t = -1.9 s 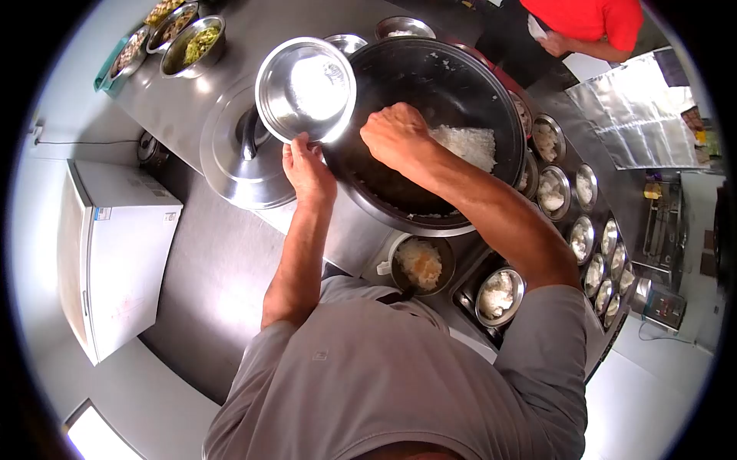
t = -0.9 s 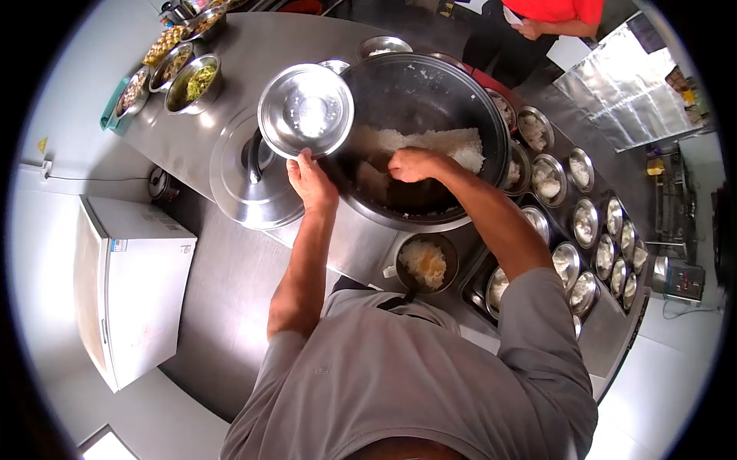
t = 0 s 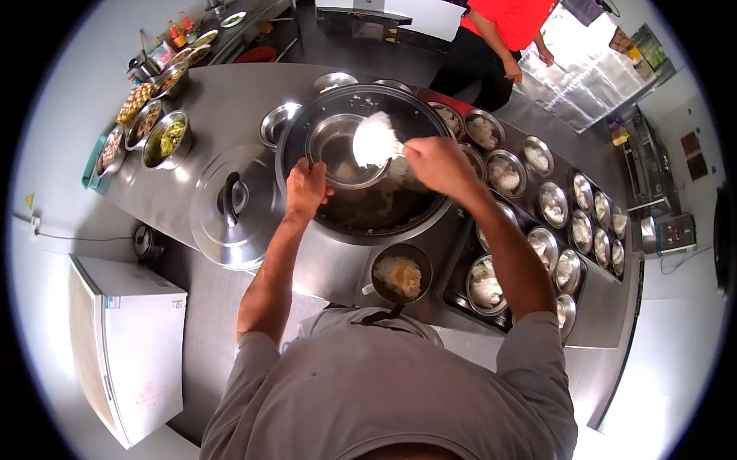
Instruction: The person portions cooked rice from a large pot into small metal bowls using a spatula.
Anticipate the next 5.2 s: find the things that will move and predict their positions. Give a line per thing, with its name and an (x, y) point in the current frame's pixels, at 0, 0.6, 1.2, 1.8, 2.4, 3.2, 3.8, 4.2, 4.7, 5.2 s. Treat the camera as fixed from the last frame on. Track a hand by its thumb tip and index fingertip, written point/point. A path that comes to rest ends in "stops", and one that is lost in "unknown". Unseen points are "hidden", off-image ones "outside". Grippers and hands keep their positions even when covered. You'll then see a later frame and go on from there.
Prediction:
small steel bowl: (348, 151) (319, 154) (308, 163) (307, 163) (306, 162) (289, 156) (319, 159) (304, 154) stops
white plastic rice spatula: (386, 144) (413, 159) (395, 176) (392, 198) (378, 184) (355, 163) (361, 141) (386, 156) (374, 166) (365, 204)
left hand: (321, 164)/(320, 175) (296, 180)/(298, 187) (288, 192)/(291, 195) (290, 192)/(293, 197) (291, 191)/(293, 195) (272, 186)/(274, 190) (296, 183)/(295, 189) (286, 182)/(288, 184) stops
right hand: (408, 146)/(411, 151) (431, 165)/(435, 166) (421, 181)/(421, 183) (407, 186)/(410, 188) (350, 203)/(353, 206) (369, 172)/(365, 181) (388, 165)/(388, 162) (414, 165)/(413, 167) (399, 163)/(398, 165) (380, 201)/(383, 201)

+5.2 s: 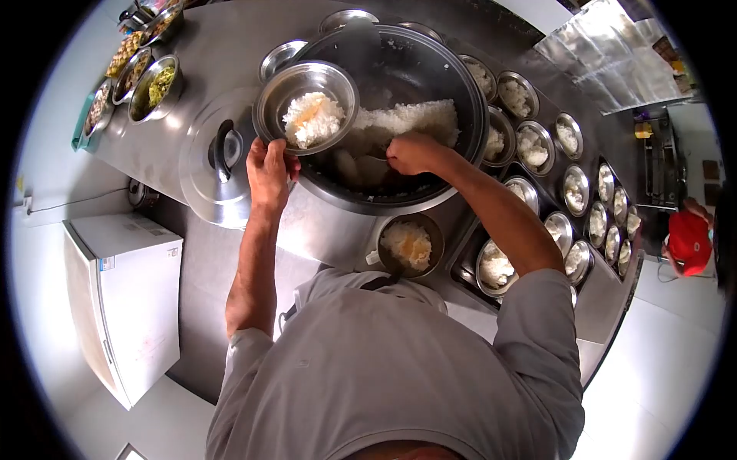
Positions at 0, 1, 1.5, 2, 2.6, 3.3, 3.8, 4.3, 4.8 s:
small steel bowl: (305, 107) (290, 99) (323, 105) (377, 113) (476, 187) (548, 257) (590, 309) (596, 290) (600, 284)
white plastic rice spatula: (375, 164) (352, 153) (417, 105) (418, 105) (542, 224) (573, 282) (592, 333) (590, 318) (550, 381)
left hand: (281, 140)/(282, 143) (263, 138)/(266, 140) (293, 132)/(292, 139) (343, 138)/(343, 139) (446, 204)/(447, 192) (517, 270)/(509, 268) (430, 246)/(423, 249) (367, 263)/(361, 262) (376, 259)/(375, 254)
right hand: (393, 163)/(397, 163) (377, 154)/(378, 161) (452, 122)/(454, 127) (442, 148)/(447, 129) (518, 248)/(506, 255) (552, 296)/(542, 295) (587, 327)/(583, 323) (575, 313)/(576, 310) (542, 372)/(542, 369)

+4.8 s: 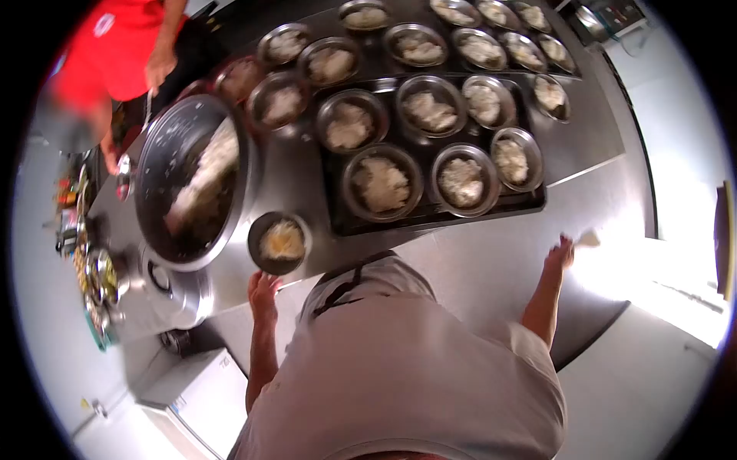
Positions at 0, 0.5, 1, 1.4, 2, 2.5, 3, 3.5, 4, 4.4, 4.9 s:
white plastic rice spatula: (584, 242) (521, 276) (527, 241) (543, 258) (512, 306) (517, 272) (509, 289) (509, 280) (510, 264) (508, 247) (511, 245)
left hand: (264, 273)/(267, 269) (285, 263)/(290, 263) (297, 245)/(288, 241) (299, 143)/(298, 137) (312, 126)/(308, 122) (311, 123)/(305, 122) (308, 125)/(305, 127) (363, 134)/(362, 132) (397, 276)/(395, 276) (367, 280)/(367, 281) (361, 281)/(362, 286)
right hand: (566, 238)/(563, 235) (503, 275)/(501, 274) (514, 245)/(511, 246) (530, 261)/(526, 263) (499, 305)/(496, 306) (505, 276)/(502, 279) (496, 292)/(493, 293) (497, 284)/(494, 287) (499, 270)/(495, 273) (496, 255)/(493, 259) (500, 255)/(496, 259)

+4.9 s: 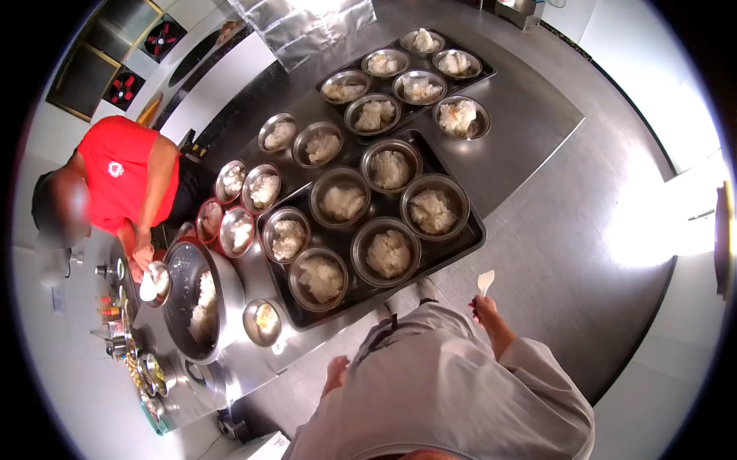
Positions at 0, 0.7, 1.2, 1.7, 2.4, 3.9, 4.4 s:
white plastic rice spatula: (485, 284) (490, 272) (476, 275) (469, 271) (467, 273) stops
left hand: (345, 356)/(349, 360) (365, 366)/(364, 365) (348, 357)/(350, 359) (350, 366)/(350, 367) (342, 361)/(347, 365) stops
right hand: (475, 298)/(473, 303) (481, 285)/(479, 290) (469, 289)/(467, 295) (463, 284)/(461, 290) (461, 286)/(459, 292) stops

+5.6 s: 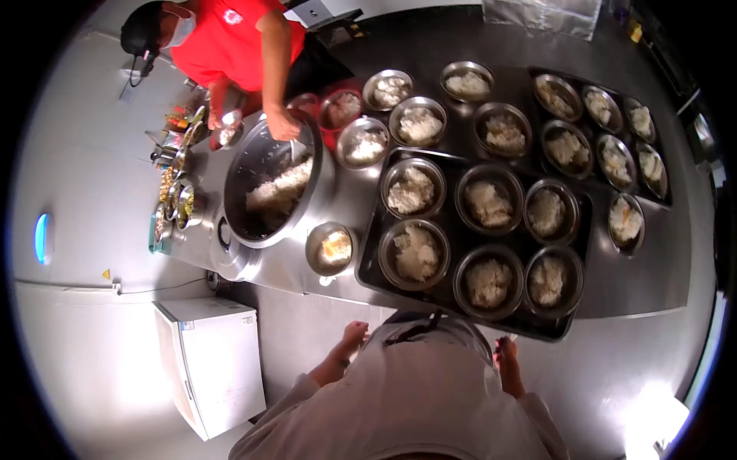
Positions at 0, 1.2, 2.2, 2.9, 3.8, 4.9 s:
white plastic rice spatula: (511, 338) hidden hidden (489, 341) (447, 352) (459, 361)
left hand: (367, 323)/(368, 325) (370, 323)/(372, 329) (367, 335)/(368, 337) (324, 323)/(327, 324) (311, 299)/(312, 300) (318, 324)/(320, 327)
right hand: (505, 337)/(500, 339) (512, 332)/(508, 337) (517, 331)/(511, 336) (472, 347)/(471, 348) (432, 354)/(427, 355) (446, 361)/(443, 363)

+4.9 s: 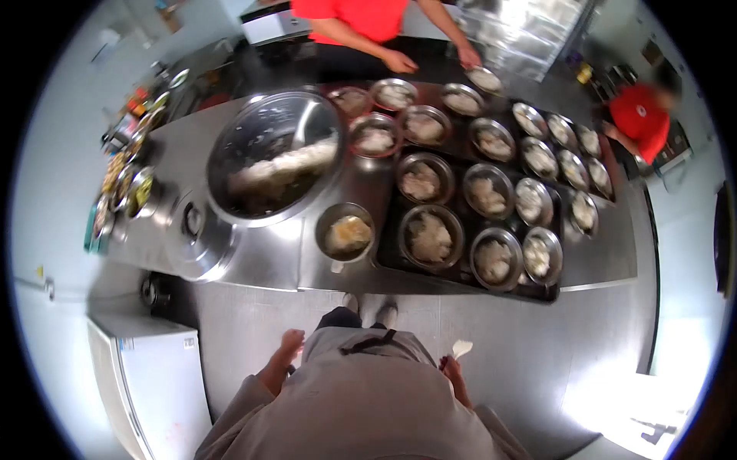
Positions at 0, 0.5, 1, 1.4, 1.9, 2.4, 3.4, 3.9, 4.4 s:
white plastic rice spatula: (459, 350) (455, 347) (425, 330) (386, 331) (384, 332) (393, 339) (356, 356) (311, 323) (249, 194)
left hand: (303, 331)/(305, 334) (295, 326)/(296, 328) (261, 326)/(262, 329) (237, 316)/(238, 318) (241, 318)/(243, 319) (247, 337)/(244, 326) (235, 307)/(234, 309) (229, 316)/(230, 317) (222, 321)/(225, 322)
right hand: (446, 352)/(444, 355) (439, 351)/(436, 355) (410, 338)/(407, 341) (379, 337)/(374, 340) (376, 338)/(373, 339) (384, 345)/(380, 346) (349, 361)/(342, 360) (309, 341)/(303, 350) (259, 214)/(261, 204)

